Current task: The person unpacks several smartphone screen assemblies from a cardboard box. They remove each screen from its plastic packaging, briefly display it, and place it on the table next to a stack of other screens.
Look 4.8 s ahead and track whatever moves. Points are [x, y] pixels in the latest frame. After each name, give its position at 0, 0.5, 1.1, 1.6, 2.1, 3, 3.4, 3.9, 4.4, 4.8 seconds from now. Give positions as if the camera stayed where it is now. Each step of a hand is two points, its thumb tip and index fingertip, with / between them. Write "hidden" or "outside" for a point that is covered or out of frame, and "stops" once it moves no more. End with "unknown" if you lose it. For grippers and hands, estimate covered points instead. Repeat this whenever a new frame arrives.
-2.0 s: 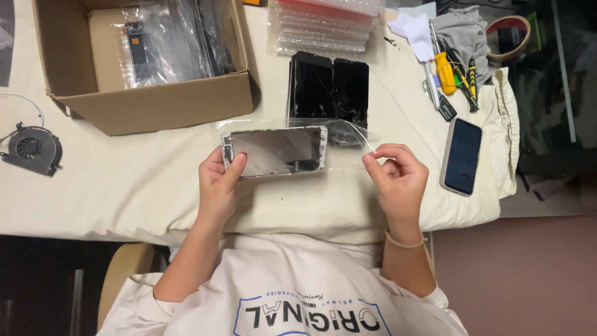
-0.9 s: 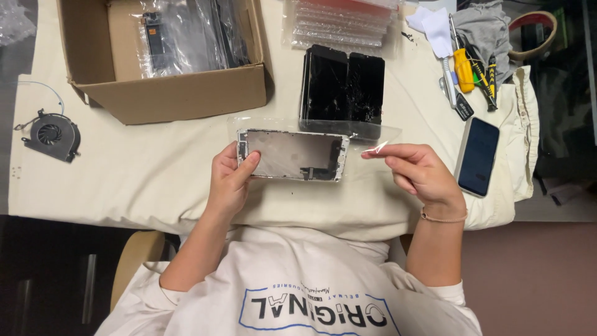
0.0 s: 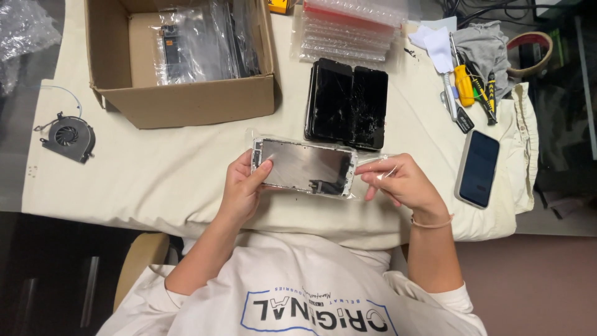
white-framed cracked phone screen: [304, 168] [305, 165] [307, 164] [317, 164] [324, 166] [336, 165] [337, 162] [333, 160] [342, 160] [354, 163]
clear plastic sleeve: [320, 168] [318, 163] [305, 159] [299, 158] [287, 158] [274, 157] [262, 143] [264, 138] [252, 140] [234, 141]
left hand: [269, 160]/[268, 157] [274, 161]/[275, 155] [245, 142]/[306, 143] [233, 135]/[307, 138] [218, 138]/[298, 137] [207, 138]/[284, 136] [256, 152]/[283, 134] [268, 154]/[299, 144] [238, 139]/[290, 136] [228, 137]/[276, 131]
right hand: [365, 178]/[356, 168] [354, 174]/[357, 165] [358, 172]/[360, 163] [367, 171]/[367, 164] [372, 172]/[372, 165] [384, 172]/[383, 165] [385, 172]/[383, 165] [380, 169]/[379, 163] [390, 170]/[389, 163] [399, 174]/[399, 167]

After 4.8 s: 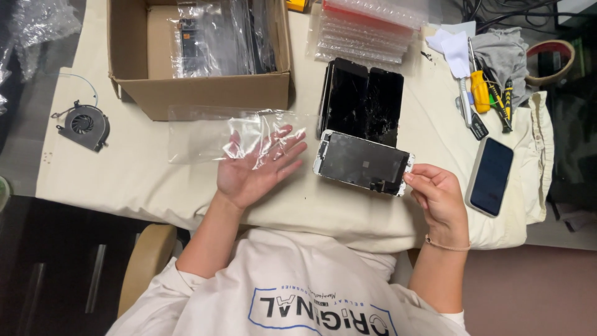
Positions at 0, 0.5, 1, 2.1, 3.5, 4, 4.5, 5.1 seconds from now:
white-framed cracked phone screen: [363, 163] [354, 176] [348, 176] [357, 136] [349, 166] [354, 165] [356, 181] [379, 139]
clear plastic sleeve: [244, 136] [223, 137] [242, 139] outside outside stops
left hand: [239, 132]/[287, 128] [212, 135]/[269, 124] [231, 134]/[292, 129] outside [312, 156]/[309, 151] [313, 156]/[315, 150] [314, 180]/[313, 171] [342, 183]/[346, 168]
right hand: [408, 177]/[408, 170] [390, 185]/[393, 178] [387, 180]/[394, 175] outside [386, 175]/[384, 174] [389, 174]/[392, 171] [391, 201]/[400, 188] [401, 113]/[400, 104]

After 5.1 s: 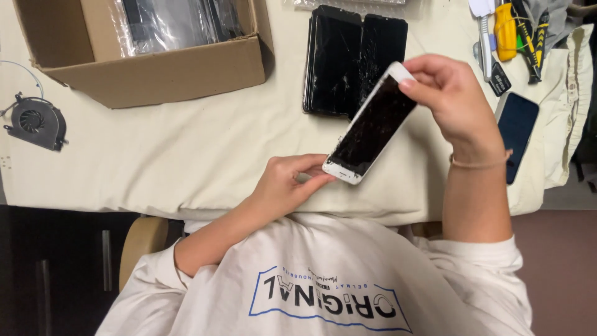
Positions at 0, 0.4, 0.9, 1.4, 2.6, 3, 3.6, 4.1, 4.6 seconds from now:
white-framed cracked phone screen: [372, 124] [348, 69] [340, 61] [332, 64] [338, 63] stops
black phone screen with orange tab: [145, 23] [145, 23] [145, 23] [145, 23] [145, 15] outside [254, 73] [255, 124] [264, 138]
clear plastic sleeve: [145, 23] [145, 23] [145, 23] [145, 23] [146, 15] outside [257, 82] [291, 114] [295, 129]
left hand: [331, 178]/[334, 160] [333, 119]/[319, 109] [328, 109]/[301, 107] [205, 67]/[195, 76] outside outside [188, 81]/[198, 59] [224, 124]/[229, 118] [234, 144]/[235, 128]
right hand: [399, 85]/[399, 73] [346, 24]/[348, 29] [335, 15]/[335, 10] [306, 17]/[302, 3] [232, 104]/[223, 92] [248, 104]/[239, 94] [310, 93]/[315, 83] [398, 103]/[394, 87] [395, 117]/[401, 115]

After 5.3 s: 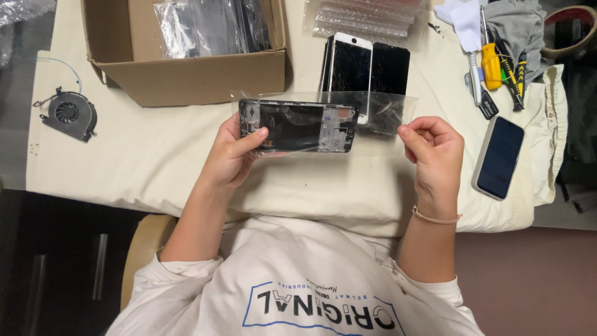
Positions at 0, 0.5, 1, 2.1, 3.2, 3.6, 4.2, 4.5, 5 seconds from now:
black phone screen with orange tab: [298, 127] [300, 130] [311, 138] [321, 136] [341, 139] [344, 138] [357, 138] [362, 138] [372, 138]
clear plastic sleeve: [324, 123] [331, 126] [325, 138] [309, 131] [294, 127] [288, 123] [281, 124] [274, 122] [262, 123]
left hand: [267, 129]/[266, 117] [266, 130]/[266, 120] [278, 139]/[278, 130] [245, 111]/[317, 118] [218, 107]/[305, 114] [212, 107]/[302, 114] [206, 104]/[297, 108] [201, 102]/[291, 106] [192, 103]/[280, 102]
right hand: [400, 128]/[410, 126] [417, 137]/[403, 132] [368, 152]/[372, 142] [374, 152]/[376, 142] [395, 153]/[395, 144] [399, 155]/[400, 144] [410, 149]/[409, 139] [417, 151]/[415, 142] [425, 151]/[423, 141]

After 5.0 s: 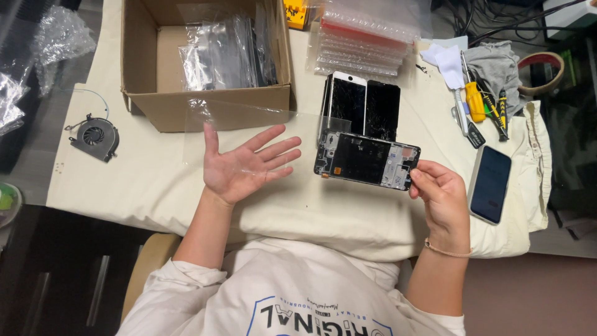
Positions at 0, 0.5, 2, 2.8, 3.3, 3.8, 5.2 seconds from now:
black phone screen with orange tab: [367, 161] [359, 182] [346, 180] stops
clear plastic sleeve: [266, 142] [231, 132] [361, 100] outside outside [372, 1] outside
left hand: [205, 125]/[282, 126] [173, 129]/[246, 115] [267, 79]/[292, 82] [367, 43]/[371, 23] outside outside [308, 191]/[309, 175]
right hand: [415, 173]/[413, 165] [398, 197]/[397, 188] [426, 111]/[427, 106] outside outside outside [372, 207]/[382, 185]

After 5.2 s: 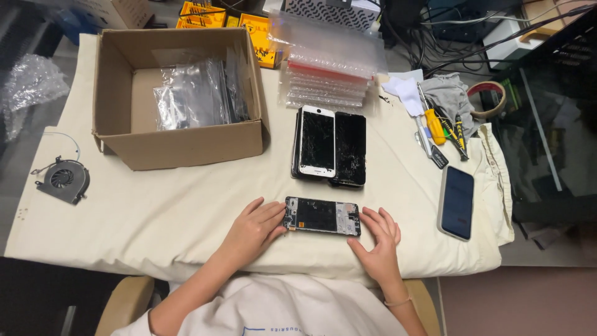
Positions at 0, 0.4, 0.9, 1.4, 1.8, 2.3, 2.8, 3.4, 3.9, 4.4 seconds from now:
black phone screen with orange tab: [322, 217] [323, 212] [323, 210] [364, 189] [367, 155] [353, 147] [349, 147] [331, 148] stops
dark phone screen in plastic sleeve: [174, 98] [174, 98] [174, 98] [174, 98] [174, 98] [174, 98] [174, 98] [174, 98] [174, 98] [152, 98]
left hand: [285, 228]/[286, 212] [283, 210]/[284, 201] [282, 203]/[287, 199] [319, 217]/[318, 212] [356, 190]/[351, 184] [343, 172]/[334, 177] [340, 173]/[335, 175] [184, 111]/[178, 92] [155, 98]/[160, 97] [133, 67]/[137, 70]
right hand: [349, 239]/[357, 217] [353, 221]/[358, 214] [353, 218]/[356, 214] [401, 169]/[407, 161] [380, 125]/[382, 120] [365, 120]/[365, 119] [359, 120]/[360, 118] [304, 114]/[303, 110] [208, 135]/[205, 132] [204, 131]/[201, 130]

